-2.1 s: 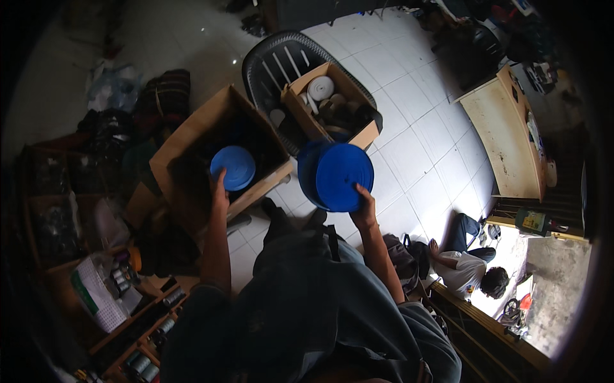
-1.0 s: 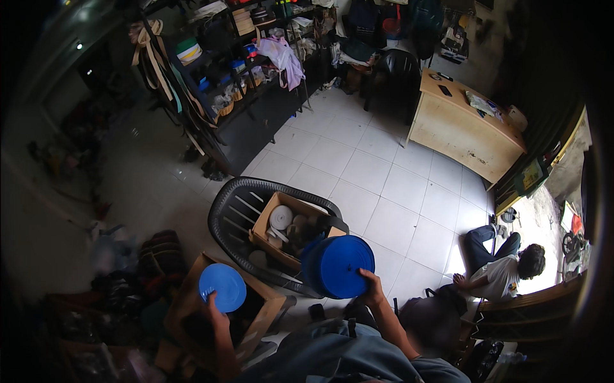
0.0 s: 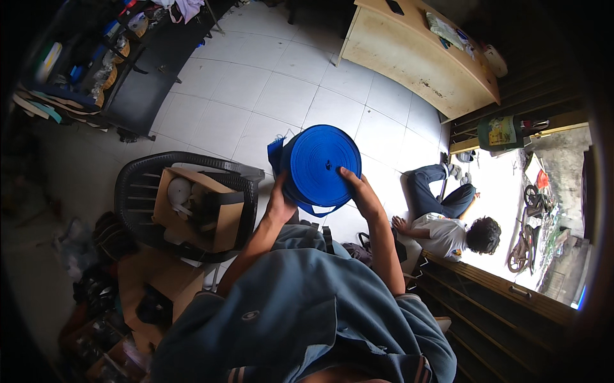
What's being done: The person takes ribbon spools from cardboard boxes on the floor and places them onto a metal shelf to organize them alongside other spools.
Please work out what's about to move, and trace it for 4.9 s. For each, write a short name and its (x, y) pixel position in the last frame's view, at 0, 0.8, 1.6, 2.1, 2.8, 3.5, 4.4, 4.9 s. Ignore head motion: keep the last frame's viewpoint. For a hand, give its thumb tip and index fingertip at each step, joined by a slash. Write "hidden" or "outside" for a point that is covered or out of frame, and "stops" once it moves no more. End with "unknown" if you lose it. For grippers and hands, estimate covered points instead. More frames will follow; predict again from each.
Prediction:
royal blue ribbon spools: (325, 166) (292, 38) outside outside outside hidden hidden hidden
grey-blue ribbon spool: (291, 174) hidden outside outside outside outside outside outside
left hand: (282, 171)/(297, 164) (256, 42)/(272, 39) outside outside outside outside outside outside
right hand: (343, 169)/(339, 170) (305, 28)/(320, 28) outside outside outside unknown

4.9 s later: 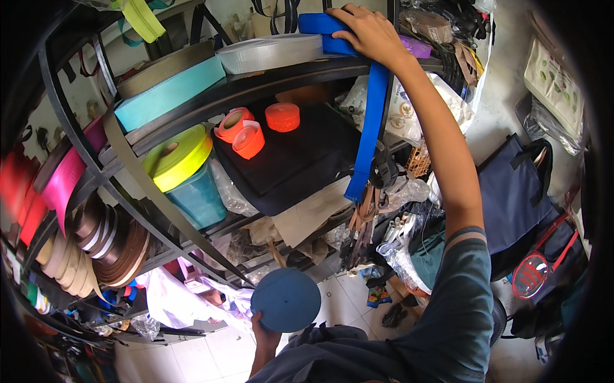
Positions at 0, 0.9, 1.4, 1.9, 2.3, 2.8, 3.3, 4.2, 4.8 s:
royal blue ribbon spools: (326, 33) (347, 36) (358, 38) stops
light blue ribbon spool: hidden hidden (275, 282) (247, 267) (303, 41) outside (335, 12) (357, 13) (380, 15)
grey-blue ribbon spool: (286, 300) (294, 291) (326, 272) (381, 244) (376, 234) (395, 242) (390, 229) (386, 55) outside
left hand: (259, 313)/(268, 298) (261, 306)/(270, 291) (282, 289)/(291, 278) (224, 286)/(216, 263) (268, 16)/(272, 17) outside outside/(303, 13) (356, 68)/(376, 38) outside
right hand: (338, 32)/(335, 11) (382, 39)/(380, 23) (345, 259)/(345, 245) (405, 226)/(396, 217) (406, 218)/(393, 211) (428, 228)/(414, 220) (424, 217)/(410, 209) (436, 183)/(425, 182) (415, 209)/(404, 210)

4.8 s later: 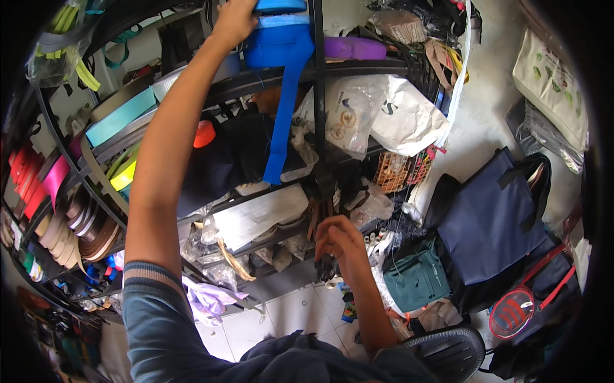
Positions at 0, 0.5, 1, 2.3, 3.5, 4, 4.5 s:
left hand: (248, 13)/outside (261, 7)/outside (282, 9)/(270, 5) outside outside unknown
right hand: (333, 227)/(323, 227) (305, 229)/(296, 229) (310, 238)/(301, 238) (136, 341)/(138, 343) (89, 307)/(88, 302) outside unknown

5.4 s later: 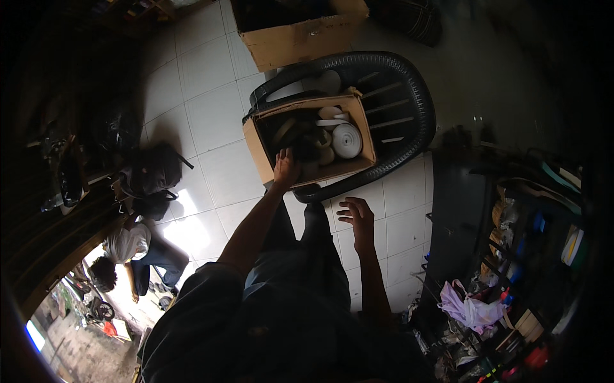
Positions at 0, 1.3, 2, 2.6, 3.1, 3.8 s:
dark olive ribbon spools: (299, 146) (305, 137) (314, 160) (320, 176) (326, 156) (345, 192)
left hand: (296, 161)/(292, 149) (298, 127)/(314, 119) (305, 138)/(319, 134) (324, 147)/(324, 150) (308, 135)/(308, 132) (279, 125)/(265, 122)
right hand: (351, 202)/(346, 199) (320, 145)/(326, 133) (340, 164)/(341, 158) (352, 170)/(348, 167) (353, 174)/(345, 166) (372, 203)/(361, 192)

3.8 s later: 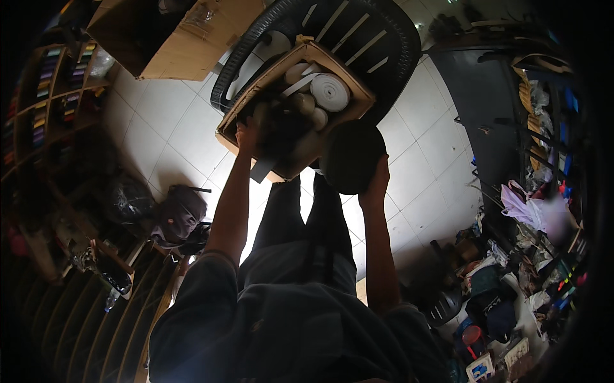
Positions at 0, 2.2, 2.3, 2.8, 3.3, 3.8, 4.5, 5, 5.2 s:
dark olive ribbon spools: (352, 156) (423, 244) (426, 247) (446, 273) (483, 259) (501, 278) (528, 287) (558, 306) hidden
left hand: (253, 117)/(240, 121) (397, 241)/(408, 223) (399, 244)/(412, 228) (456, 261)/(454, 252) (498, 247)/(490, 244) (516, 267)/(507, 272) (537, 277)/(532, 276) (558, 289)/(558, 288) (561, 290)/(561, 291)
right hand: (386, 155)/(371, 146) (451, 276)/(453, 261) (453, 278)/(455, 264) (458, 293)/(457, 286) (491, 276)/(488, 270) (502, 293)/(499, 286) (524, 298)/(525, 295) (552, 314)/(554, 309) unknown

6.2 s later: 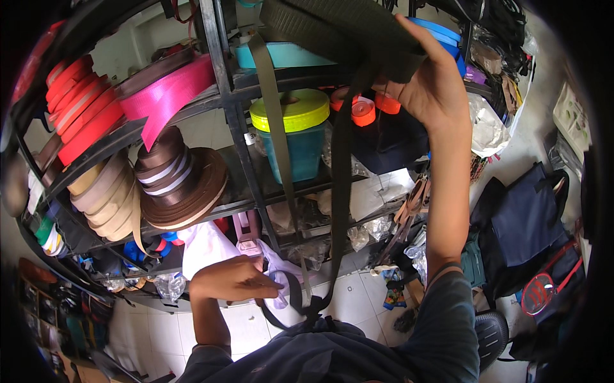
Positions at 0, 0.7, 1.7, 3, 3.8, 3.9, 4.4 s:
dark olive ribbon spools: (341, 34) (338, 114) (323, 194) (291, 278) (316, 255) (321, 250) (333, 247)
left hand: (275, 289)/(275, 287) (278, 170)/(266, 166) (267, 161)/(282, 168) (280, 276)/(271, 252) (288, 281)/(295, 269) (308, 284)/(310, 272) (300, 290)/(299, 285)
right hand: (413, 27)/(382, 20) (393, 95)/(374, 96) (370, 192)/(352, 160) (326, 265)/(316, 268) (331, 266)/(329, 254) (337, 262)/(334, 250) (352, 256)/(346, 245)

